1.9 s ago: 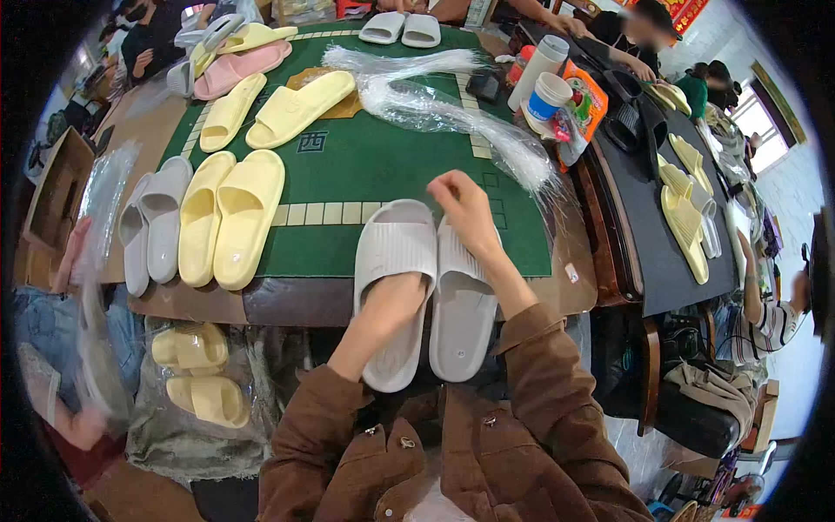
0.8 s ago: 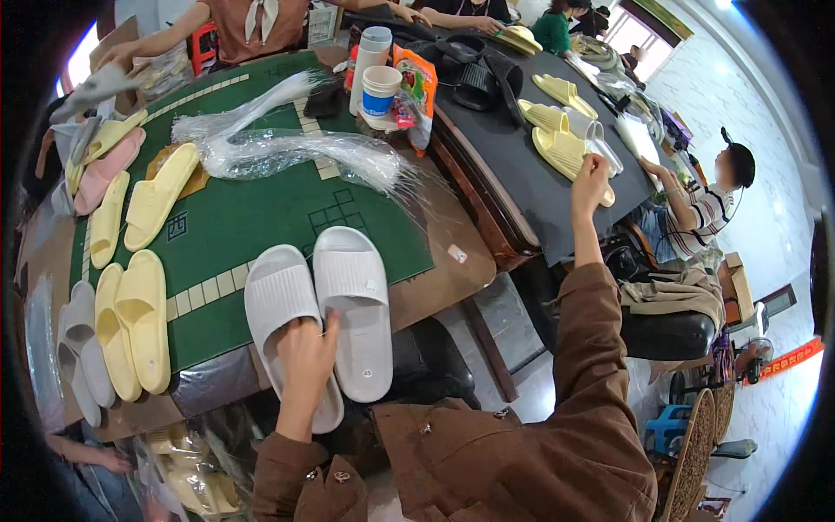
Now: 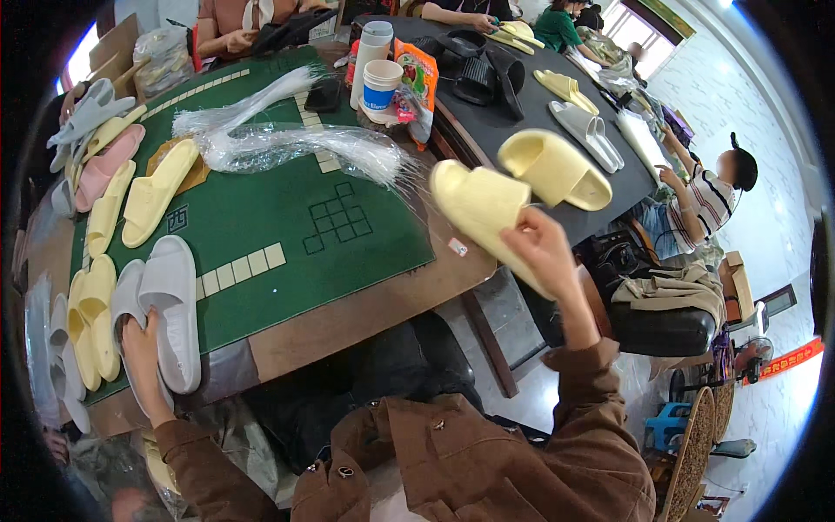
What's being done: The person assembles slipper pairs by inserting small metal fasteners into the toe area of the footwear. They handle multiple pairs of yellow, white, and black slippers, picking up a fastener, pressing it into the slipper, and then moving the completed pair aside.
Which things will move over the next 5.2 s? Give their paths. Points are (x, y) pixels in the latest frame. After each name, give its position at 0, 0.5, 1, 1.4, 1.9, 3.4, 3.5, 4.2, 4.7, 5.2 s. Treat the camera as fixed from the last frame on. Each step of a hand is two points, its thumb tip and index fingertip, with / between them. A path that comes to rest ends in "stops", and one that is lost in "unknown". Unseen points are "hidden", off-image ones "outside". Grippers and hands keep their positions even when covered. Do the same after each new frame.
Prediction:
light gray slipper: (132, 320) (140, 346) stops
yellow slipper: (488, 219) (294, 270) (302, 287) (288, 302) (292, 301) (290, 297) (292, 298) (301, 293) stops
yellow slipper: (555, 170) (371, 250) (382, 225) (343, 272) (333, 283) (346, 273) (347, 274) (360, 265) (358, 269) (359, 274)
left hand: (149, 310)/(137, 317) (196, 315)/(165, 294) (279, 297)/(269, 252) (262, 311)/(264, 259) (265, 302)/(261, 261) (316, 318)/(311, 308) (318, 317)/(311, 306) (347, 291)/(309, 273) (333, 277)/(310, 269) (332, 268)/(317, 280)
right hand: (503, 233)/(503, 223) (279, 298)/(286, 288) (411, 227)/(401, 203) (375, 237)/(367, 219) (349, 258)/(342, 237) (348, 288)/(343, 260) (349, 286)/(344, 256) (335, 256)/(337, 259) (329, 255)/(327, 251) (354, 224)/(350, 217)

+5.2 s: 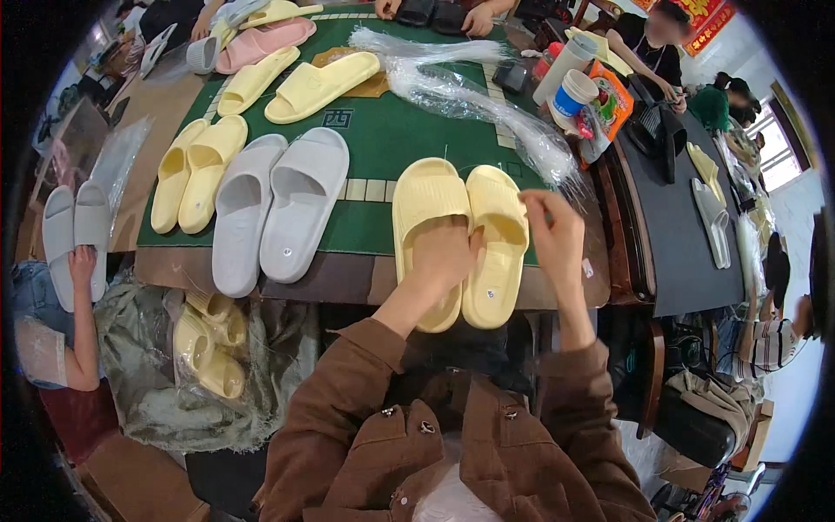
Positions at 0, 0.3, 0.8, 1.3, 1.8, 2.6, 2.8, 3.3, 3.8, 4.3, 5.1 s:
thin clear plastic fastener: hidden (446, 155) (436, 150) (469, 162) (475, 147) (474, 138) (472, 141) (474, 149) (480, 154) (467, 151) (470, 138)
left hand: (482, 232)/(457, 235) (481, 230)/(455, 229) (482, 232)/(456, 231) (483, 253)/(463, 231) (463, 151)/(463, 149) (465, 146)/(465, 150) (465, 146)/(464, 149) (468, 154)/(469, 157) (470, 156)/(470, 159) (465, 155)/(462, 158) (456, 157)/(456, 157)
right hand: (526, 204)/(523, 196) (499, 167)/(500, 167) (445, 148)/(450, 152) (485, 139)/(477, 145) (489, 132)/(480, 132) (490, 142)/(488, 128) (484, 144)/(480, 135) (482, 145)/(477, 140) (488, 143)/(484, 138) (481, 145)/(476, 139) (470, 145)/(460, 142)

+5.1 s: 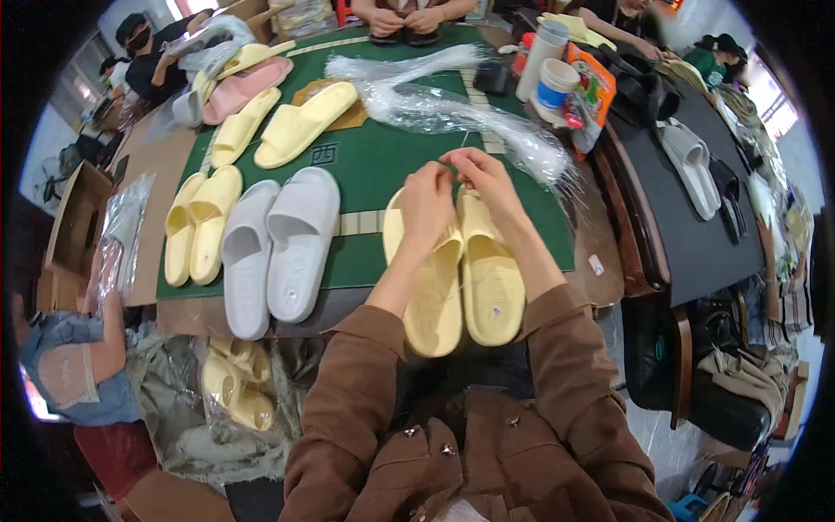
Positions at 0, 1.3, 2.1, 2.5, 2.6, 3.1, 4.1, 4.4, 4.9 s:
yellow slipper: (428, 274) (421, 258) (405, 248) (404, 250) (407, 247) (406, 246) (411, 253) (412, 257) (413, 246)
yellow slipper: (491, 268) (495, 256) (473, 249) (472, 250) (474, 248) (476, 248) (478, 257) (478, 257) (485, 257)
white ribbed slipper: hidden (684, 166) (684, 217) (679, 210) (691, 211) (691, 231) (682, 236) stops
white ribbed slipper: hidden (699, 159) (694, 175) (688, 173) (700, 178) (704, 206) (705, 228) stops
thin clear plastic fastener: hidden hidden hidden hidden hidden hidden (591, 324) (505, 185) hidden
left hand: (448, 173)/(449, 173) (492, 263)/(493, 224) (465, 243)/(477, 217) (461, 243)/(475, 217) (460, 243)/(476, 216) (458, 245)/(477, 217) (434, 238)/(426, 203) (437, 251)/(431, 208) (456, 282)/(459, 248)
right hand: (458, 159)/(449, 157) (678, 160)/(685, 167) (706, 222)/(710, 205) (701, 196)/(709, 183) (706, 196)/(710, 183) (709, 215)/(713, 204) (640, 260)/(615, 221) (485, 238)/(464, 212) (503, 221)/(490, 211)

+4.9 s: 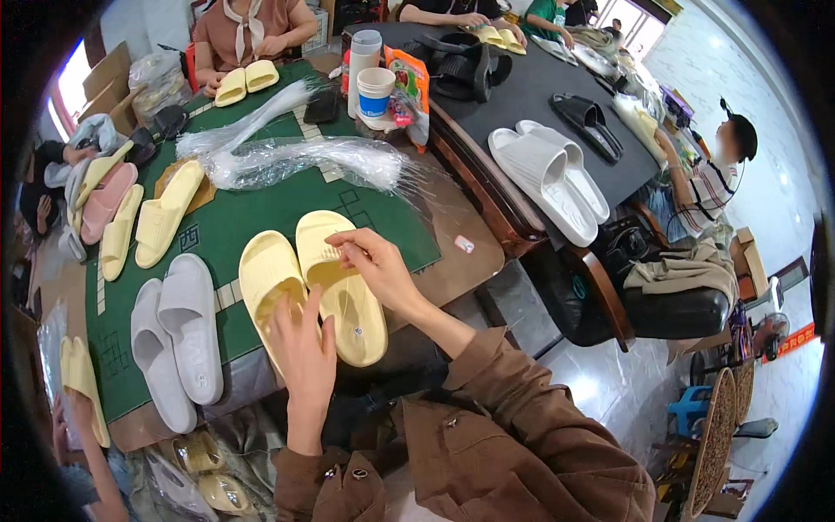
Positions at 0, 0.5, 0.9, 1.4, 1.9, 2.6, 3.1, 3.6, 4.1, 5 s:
yellow slipper: (277, 303) (278, 315) (273, 326) (271, 331) (235, 345) (102, 378) (111, 360) (106, 367) (110, 377) (110, 377)
yellow slipper: (341, 287) (341, 293) (341, 298) (339, 296) (300, 310) (124, 352) (133, 332) (128, 338) (128, 345) (128, 345)
white ribbed slipper: (539, 183) (539, 183) (539, 183) (539, 183) (539, 183) (539, 183) (539, 183) (329, 311) (266, 324) (268, 326)
white ribbed slipper: (569, 166) (569, 166) (569, 166) (569, 166) (569, 166) (569, 166) (570, 165) (360, 240) (323, 279) (332, 277)
thin clear plastic fastener: hidden hidden hidden hidden (429, 241) hidden hidden hidden (357, 269) (399, 230)
left hand: (325, 320)/(313, 289) (332, 320)/(314, 295) (335, 319)/(319, 295) (338, 316)/(319, 293) (294, 324)/(277, 306) (113, 363)/(106, 348) (124, 347)/(116, 332) (116, 353)/(105, 340) (255, 306)/(243, 280) (215, 421)/(248, 376)
right hand: (346, 247)/(332, 242) (338, 264)/(325, 256) (365, 258)/(352, 253) (366, 224)/(348, 208) (383, 244)/(369, 241) (528, 204)/(515, 197) (558, 168)/(564, 154) (333, 264)/(337, 246) (329, 287)/(323, 275) (387, 249)/(371, 246)

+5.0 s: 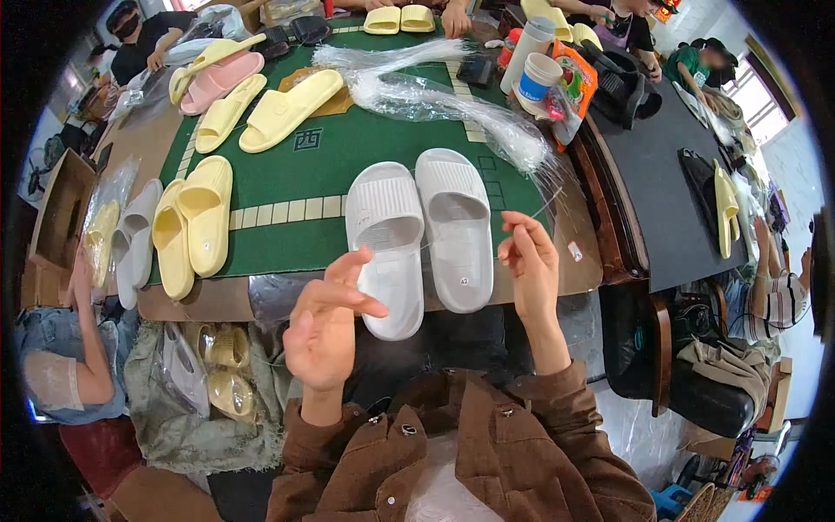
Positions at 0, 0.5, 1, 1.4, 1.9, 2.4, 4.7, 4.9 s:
white ribbed slipper: (388, 248) (388, 248) (386, 246) (385, 258) (391, 268) (394, 269) (392, 276) (392, 276)
white ribbed slipper: (457, 228) (457, 228) (455, 227) (458, 240) (460, 250) (461, 252) (459, 262) (459, 262)
thin clear plastic fastener: (538, 213) (449, 341) (429, 230) (416, 161) (416, 168) (416, 169) (416, 158) (418, 162)
left hand: (295, 322)/(356, 289) (386, 285)/(372, 260) (438, 243)/(399, 218) (432, 252)/(405, 241) (447, 255)/(417, 249) (451, 261)/(420, 248) (415, 171)/(413, 166) (420, 168)/(418, 167)
right hand: (520, 225)/(505, 216) (485, 275)/(478, 272) (449, 219)/(449, 209) (448, 224)/(444, 219) (442, 242)/(439, 241) (443, 241)/(445, 235) (423, 157)/(421, 151) (426, 158)/(422, 152)

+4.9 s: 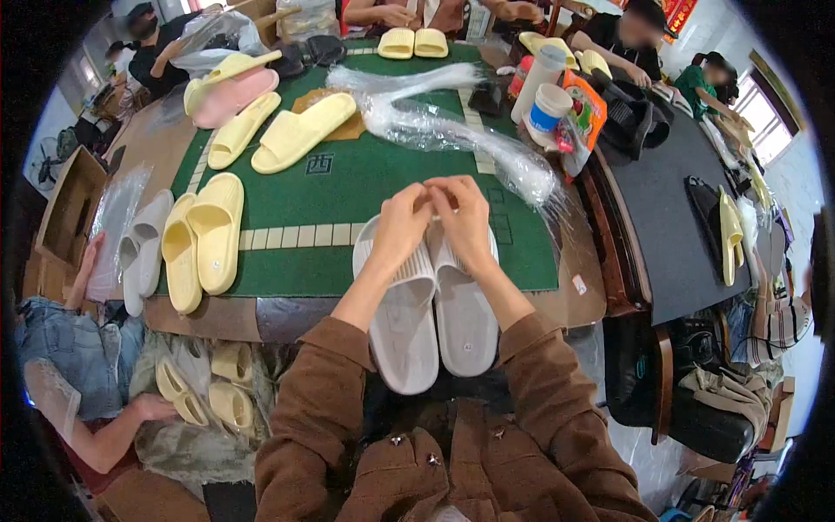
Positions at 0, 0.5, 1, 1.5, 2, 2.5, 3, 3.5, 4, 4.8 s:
white ribbed slipper: (398, 304) (398, 304) (398, 304) (398, 304) (398, 304) (398, 304) (398, 304) (398, 304) (398, 304) (397, 284)
thin clear plastic fastener: (428, 192) (430, 188) (419, 191) (421, 193) (423, 193) (422, 202) (421, 201) (424, 189) (457, 175) hidden
left hand: (430, 199)/(428, 197) (430, 196)/(430, 197) (406, 189)/(407, 193) (415, 192)/(416, 196) (413, 195)/(415, 196) (413, 195)/(412, 197) (415, 198)/(416, 204) (416, 198)/(417, 204) (423, 207)/(425, 198) (448, 330)/(457, 286)
right hand: (436, 189)/(432, 182) (437, 190)/(434, 184) (438, 194)/(423, 174) (433, 197)/(424, 187) (431, 199)/(427, 192) (429, 200)/(429, 196) (431, 197)/(432, 195) (458, 177)/(454, 179) (457, 175)/(451, 179) (712, 255)/(714, 249)

